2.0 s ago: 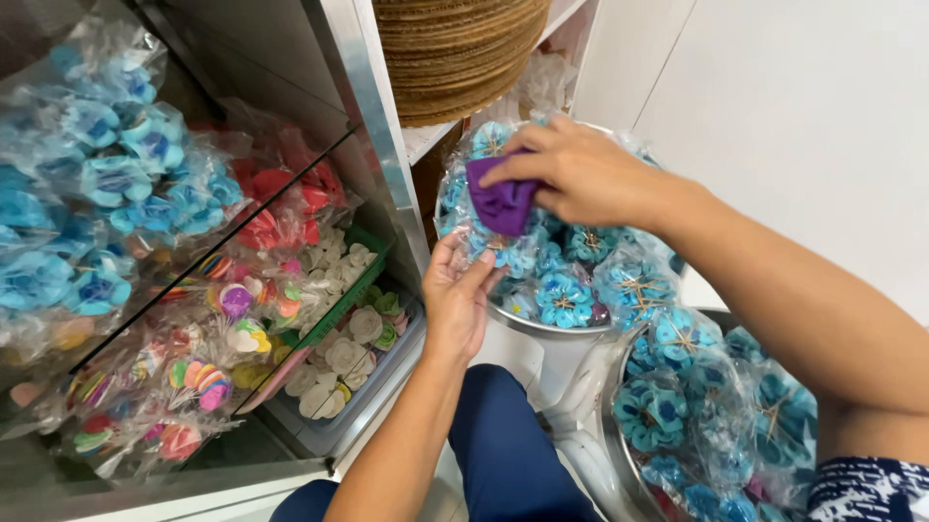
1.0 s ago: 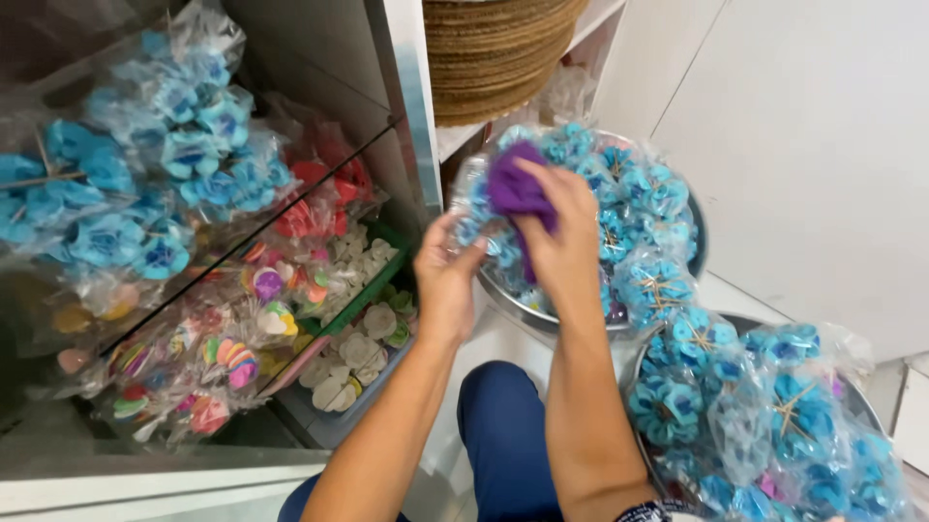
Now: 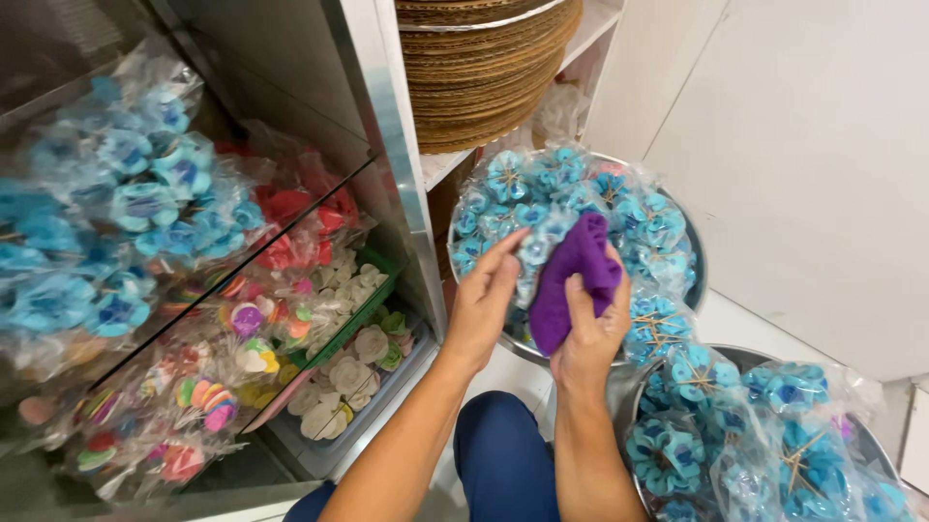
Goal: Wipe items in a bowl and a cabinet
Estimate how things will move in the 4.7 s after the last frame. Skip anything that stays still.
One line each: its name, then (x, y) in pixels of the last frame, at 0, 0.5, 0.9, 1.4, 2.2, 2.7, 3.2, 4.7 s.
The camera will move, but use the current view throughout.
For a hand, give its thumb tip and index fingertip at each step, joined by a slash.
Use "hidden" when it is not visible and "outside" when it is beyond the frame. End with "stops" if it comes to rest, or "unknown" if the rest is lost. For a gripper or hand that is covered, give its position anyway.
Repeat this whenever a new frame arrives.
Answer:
purple cloth: (572, 281) (438, 300) (396, 322) (326, 408) (341, 360) (329, 416) (319, 401) (355, 354)
bag of blue flowers: (546, 244) (411, 292) (369, 333) (325, 335) (334, 358) (339, 330) (336, 323) (346, 361)
left hand: (512, 254)/(523, 227) (417, 320)/(400, 293) (361, 372)/(348, 349) (304, 395)/(299, 372) (325, 389)/(322, 359) (322, 390)/(297, 358) (315, 391)/(304, 357) (326, 399)/(315, 372)
right hand: (568, 277)/(602, 248) (443, 327)/(436, 282) (410, 342)/(389, 303) (369, 421)/(309, 397) (376, 376)/(325, 345) (372, 421)/(309, 405) (362, 410)/(299, 395) (372, 372)/(338, 333)

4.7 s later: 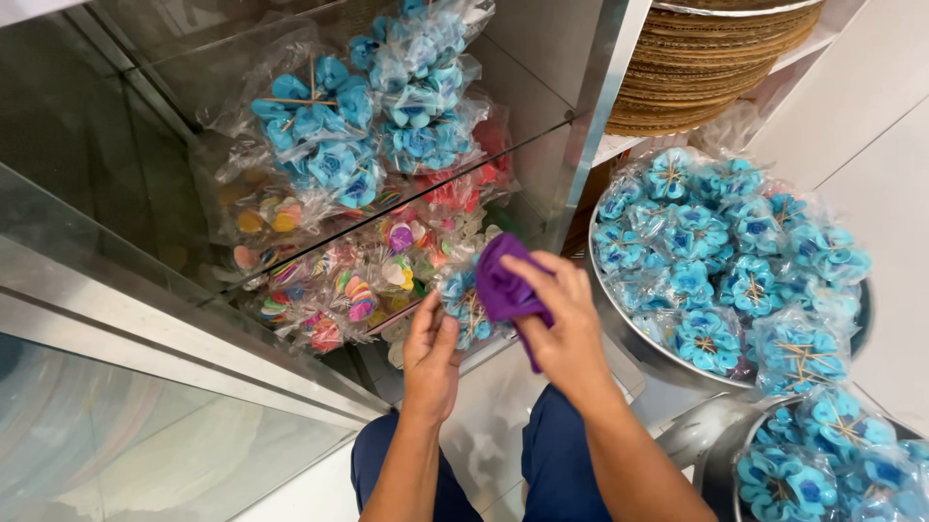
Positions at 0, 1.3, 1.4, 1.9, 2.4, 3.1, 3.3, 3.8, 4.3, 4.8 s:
purple cloth: (509, 286) (511, 319) (512, 311) (517, 302) (485, 313) (482, 253) (450, 233) (451, 129) (457, 151) (530, 232)
bag of blue flowers: (467, 300) (467, 293) (468, 285) (477, 288) (485, 260) (420, 249) (356, 207) (286, 22) (291, 34) (299, 92)
left hand: (444, 326)/(437, 301) (452, 309)/(459, 283) (442, 317)/(450, 292) (466, 312)/(454, 281) (454, 302)/(452, 272) (411, 284)/(379, 238) (368, 271)/(321, 223) (288, 88)/(287, 44) (312, 107)/(329, 71) (366, 135)/(370, 91)
right hand: (515, 307)/(506, 261) (496, 327)/(511, 281) (499, 319)/(512, 274) (506, 315)/(511, 264) (510, 333)/(479, 299) (479, 272)/(473, 218) (440, 253)/(436, 191) (438, 146)/(443, 76) (444, 168)/(450, 110) (519, 236)/(538, 189)

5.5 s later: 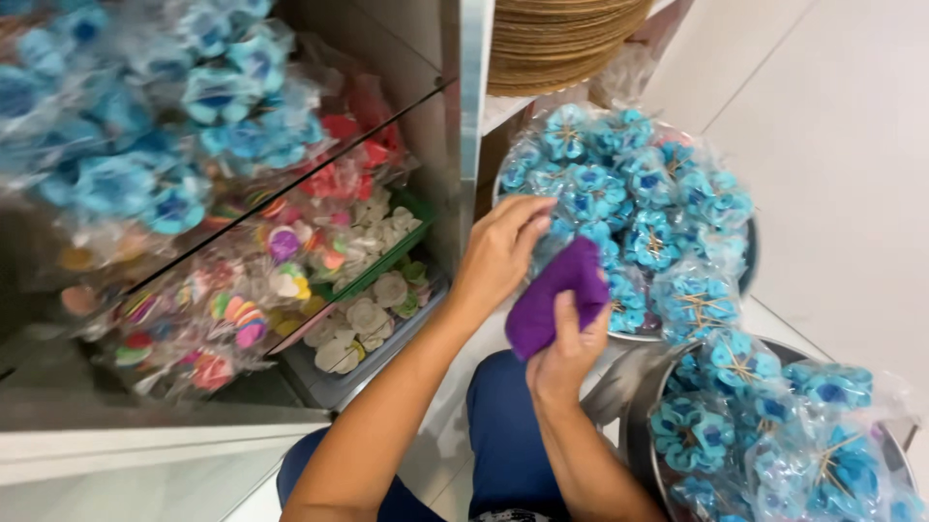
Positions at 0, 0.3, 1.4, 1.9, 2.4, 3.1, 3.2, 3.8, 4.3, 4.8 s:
purple cloth: (557, 297) (621, 280) (613, 264) (451, 278) (404, 301) (375, 329) (362, 361) (359, 367) (358, 349) (373, 301)
bag of blue flowers: (592, 193) (592, 193) (562, 203) (417, 279) (386, 319) (361, 329) (369, 300) (361, 298) (355, 292) (345, 306)
left hand: (547, 219)/(556, 200) (588, 197)/(578, 162) (550, 223)/(524, 195) (424, 303)/(397, 266) (385, 340)/(363, 305) (368, 350)/(351, 314) (351, 344)/(334, 305) (342, 347)/(322, 309) (342, 342)/(321, 303) (335, 340)/(314, 301)
right hand: (566, 292)/(592, 272) (645, 281)/(667, 267) (612, 263)/(656, 240) (454, 305)/(452, 257) (426, 313)/(391, 285) (404, 345)/(360, 316) (390, 373)/(343, 349) (389, 376)/(340, 357) (391, 358)/(336, 339) (405, 313)/(355, 287)

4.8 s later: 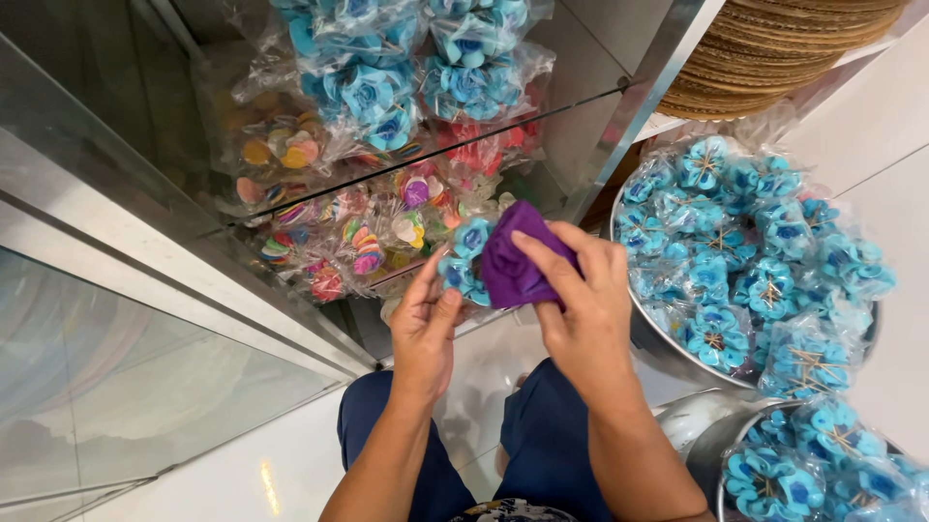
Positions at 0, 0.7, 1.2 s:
purple cloth: (521, 258) (497, 273) (505, 266)
right hand: (539, 278)/(517, 239) (517, 294)/(491, 257) (521, 283)/(500, 247)

